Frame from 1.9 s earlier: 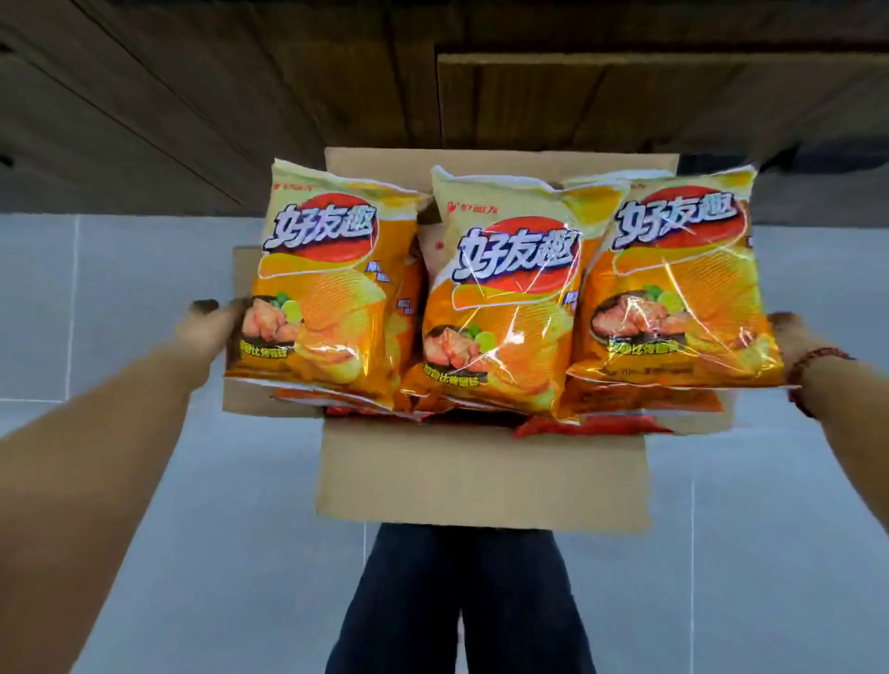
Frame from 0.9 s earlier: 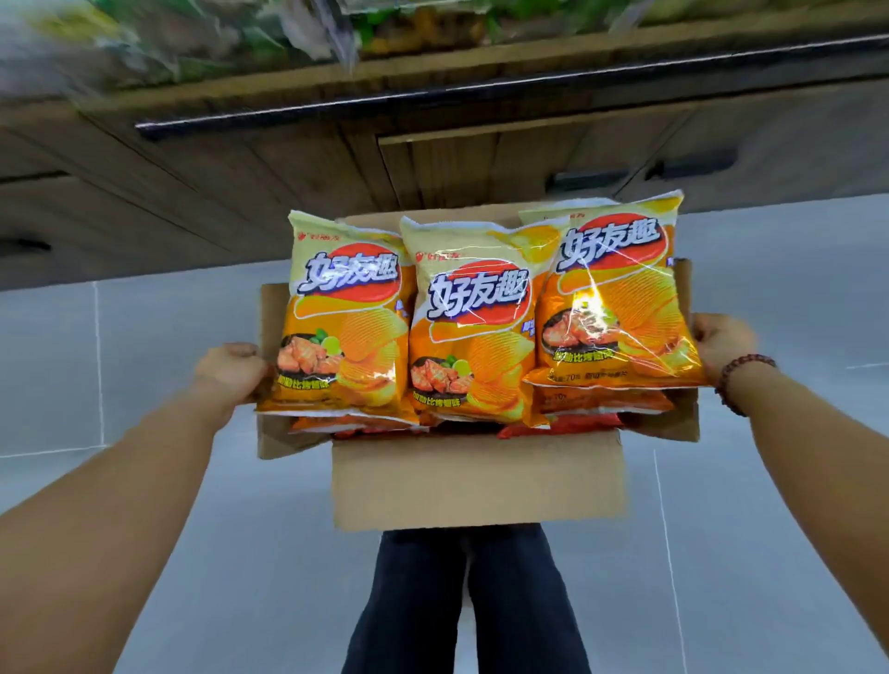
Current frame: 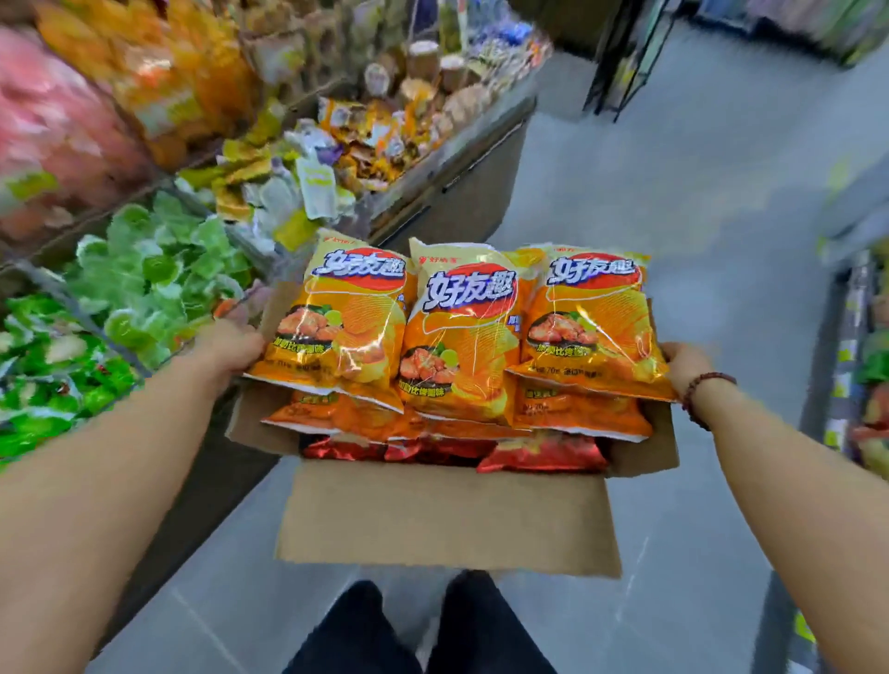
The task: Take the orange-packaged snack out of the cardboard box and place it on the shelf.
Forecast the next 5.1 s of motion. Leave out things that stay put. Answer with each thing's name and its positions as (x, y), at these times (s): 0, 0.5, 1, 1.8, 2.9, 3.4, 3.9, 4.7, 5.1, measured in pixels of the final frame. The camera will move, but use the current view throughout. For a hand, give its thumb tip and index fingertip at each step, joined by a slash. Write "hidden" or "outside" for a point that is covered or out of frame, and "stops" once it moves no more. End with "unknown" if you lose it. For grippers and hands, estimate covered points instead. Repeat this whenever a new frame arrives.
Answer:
open cardboard box: (456, 424) (585, 345) (704, 273) (807, 265) (759, 395) (750, 414) stops
yellow-orange chip bag: (590, 322) (590, 322) (590, 322) (590, 322) (590, 322) (590, 322) (590, 322) (871, 452) (865, 453)
yellow-orange chip bag: (463, 333) (463, 333) (463, 333) (463, 333) (463, 333) (463, 333) (463, 333) (873, 397) (854, 404)

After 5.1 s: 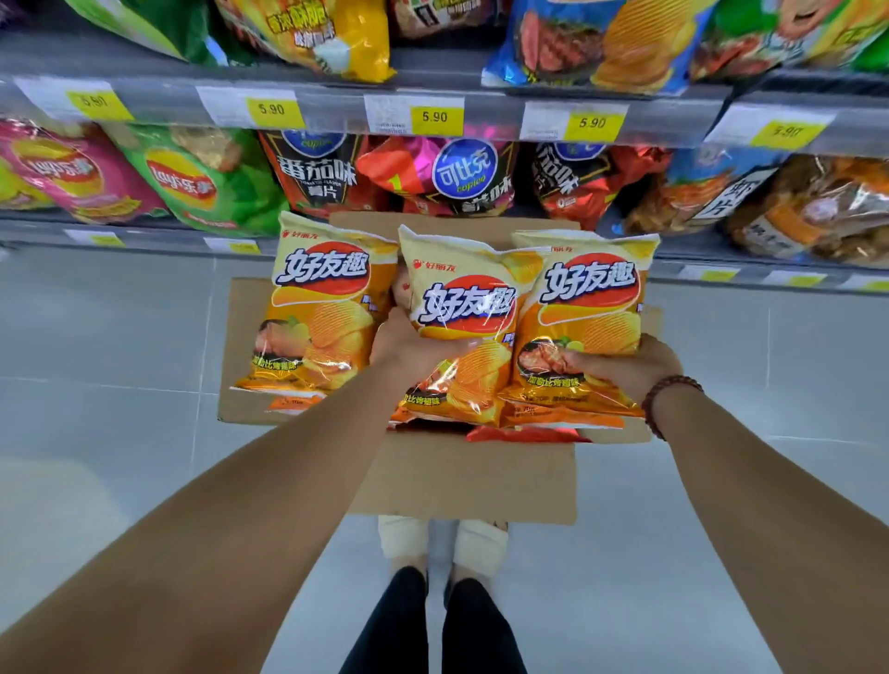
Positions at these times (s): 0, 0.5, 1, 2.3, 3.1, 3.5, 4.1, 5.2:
yellow-orange chip bag: (583, 327) (654, 345) hidden hidden hidden hidden hidden hidden
left hand: (477, 338)/(414, 314) (467, 356)/(413, 297) unknown
right hand: (562, 345)/(591, 339) (594, 390)/(641, 343) unknown

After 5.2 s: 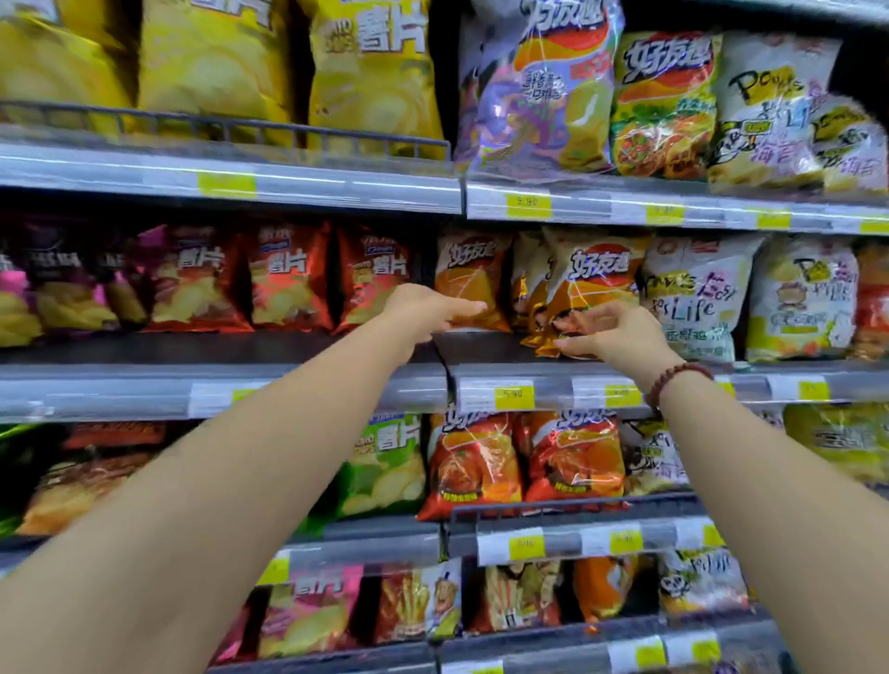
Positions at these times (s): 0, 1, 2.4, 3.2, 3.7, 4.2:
yellow-orange chip bag: hidden outside outside outside outside (47, 451)
orange chip bag with pale top: hidden outside outside outside outside (367, 469)
left hand: (493, 305)/(464, 312) outside outside outside outside (97, 465)/(192, 371)
right hand: (552, 342)/(579, 320) outside outside outside outside/(367, 667) (366, 456)/(482, 379)

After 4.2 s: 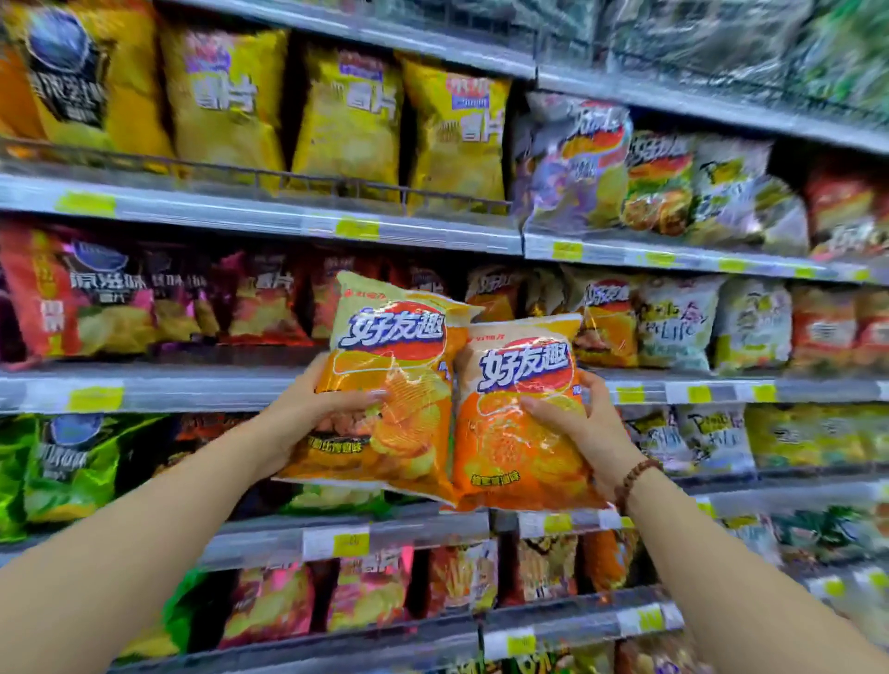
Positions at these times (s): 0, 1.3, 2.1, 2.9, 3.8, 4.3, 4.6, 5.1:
yellow-orange chip bag: (386, 389) (475, 313) (488, 315) (619, 317) (618, 320) (621, 316) stops
orange chip bag with pale top: (521, 414) (523, 309) (525, 312) (504, 308) stops
left hand: (381, 405)/(371, 360) (490, 303)/(468, 313) (506, 307)/(485, 313) (642, 310)/(583, 285) (635, 324)/(580, 306) (590, 339)/(571, 335) (530, 391)/(520, 393) (410, 614)/(395, 618)
right hand: (524, 405)/(561, 368) (516, 292)/(523, 285) (513, 298)/(525, 295) (635, 326)/(637, 302) (636, 342)/(633, 318) (644, 351)/(659, 346) (593, 395)/(613, 389) (432, 630)/(444, 606)

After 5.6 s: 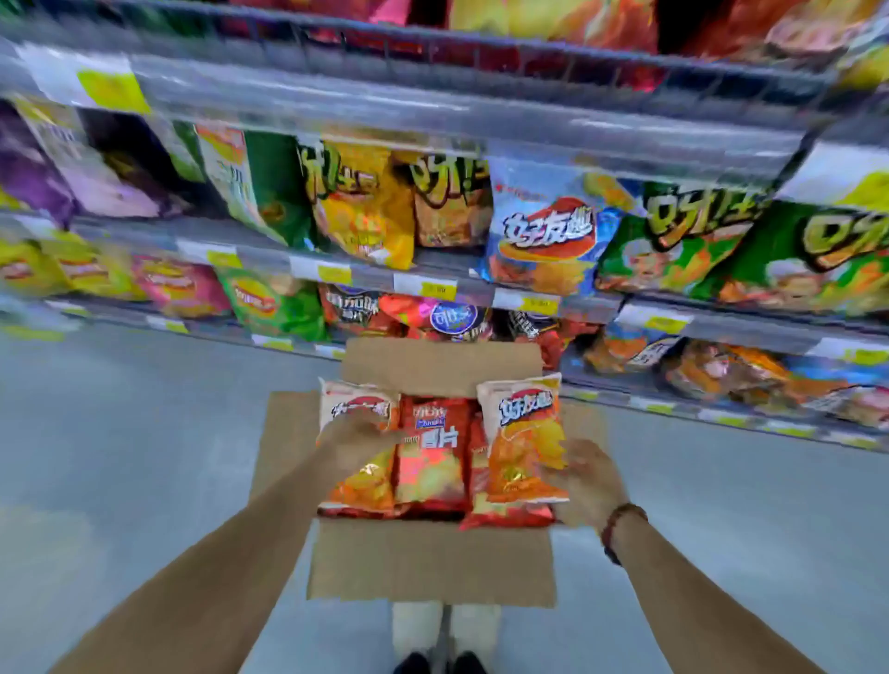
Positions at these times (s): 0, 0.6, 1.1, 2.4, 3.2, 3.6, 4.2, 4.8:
orange chip bag with pale top: (525, 439) (521, 439) (512, 452) hidden hidden hidden hidden hidden
left hand: (406, 432)/(393, 424) (356, 453)/(349, 446) (375, 463)/(358, 447) unknown
right hand: (540, 476)/(559, 454) (507, 472)/(544, 452) (484, 477)/(530, 458) unknown

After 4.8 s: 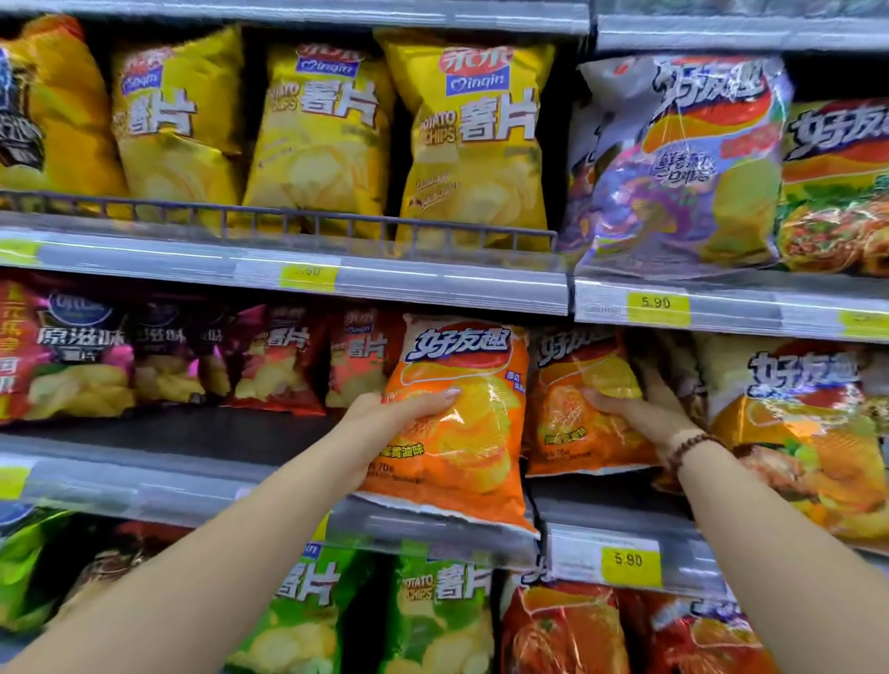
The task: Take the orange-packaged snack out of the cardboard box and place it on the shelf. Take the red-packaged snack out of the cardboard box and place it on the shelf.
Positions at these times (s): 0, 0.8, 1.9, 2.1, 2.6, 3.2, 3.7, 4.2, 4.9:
orange chip bag with pale top: (586, 400) (600, 407) hidden hidden hidden (535, 391) (535, 391) hidden hidden
orange chip bag with pale top: (454, 421) (486, 439) (619, 412) (629, 417) (633, 419) (625, 430) (548, 445) hidden hidden
left hand: (462, 402)/(440, 403) (493, 409)/(469, 421) (637, 400)/(561, 356) (656, 415)/(572, 366) (662, 443)/(576, 356) (562, 482)/(537, 461) (282, 626)/(263, 632) outside outside
right hand: (572, 389)/(619, 360) (592, 401)/(636, 366) (597, 452)/(644, 375) (605, 466)/(648, 388) (610, 496)/(666, 400) (612, 464)/(673, 422) (327, 631)/(398, 595) outside outside

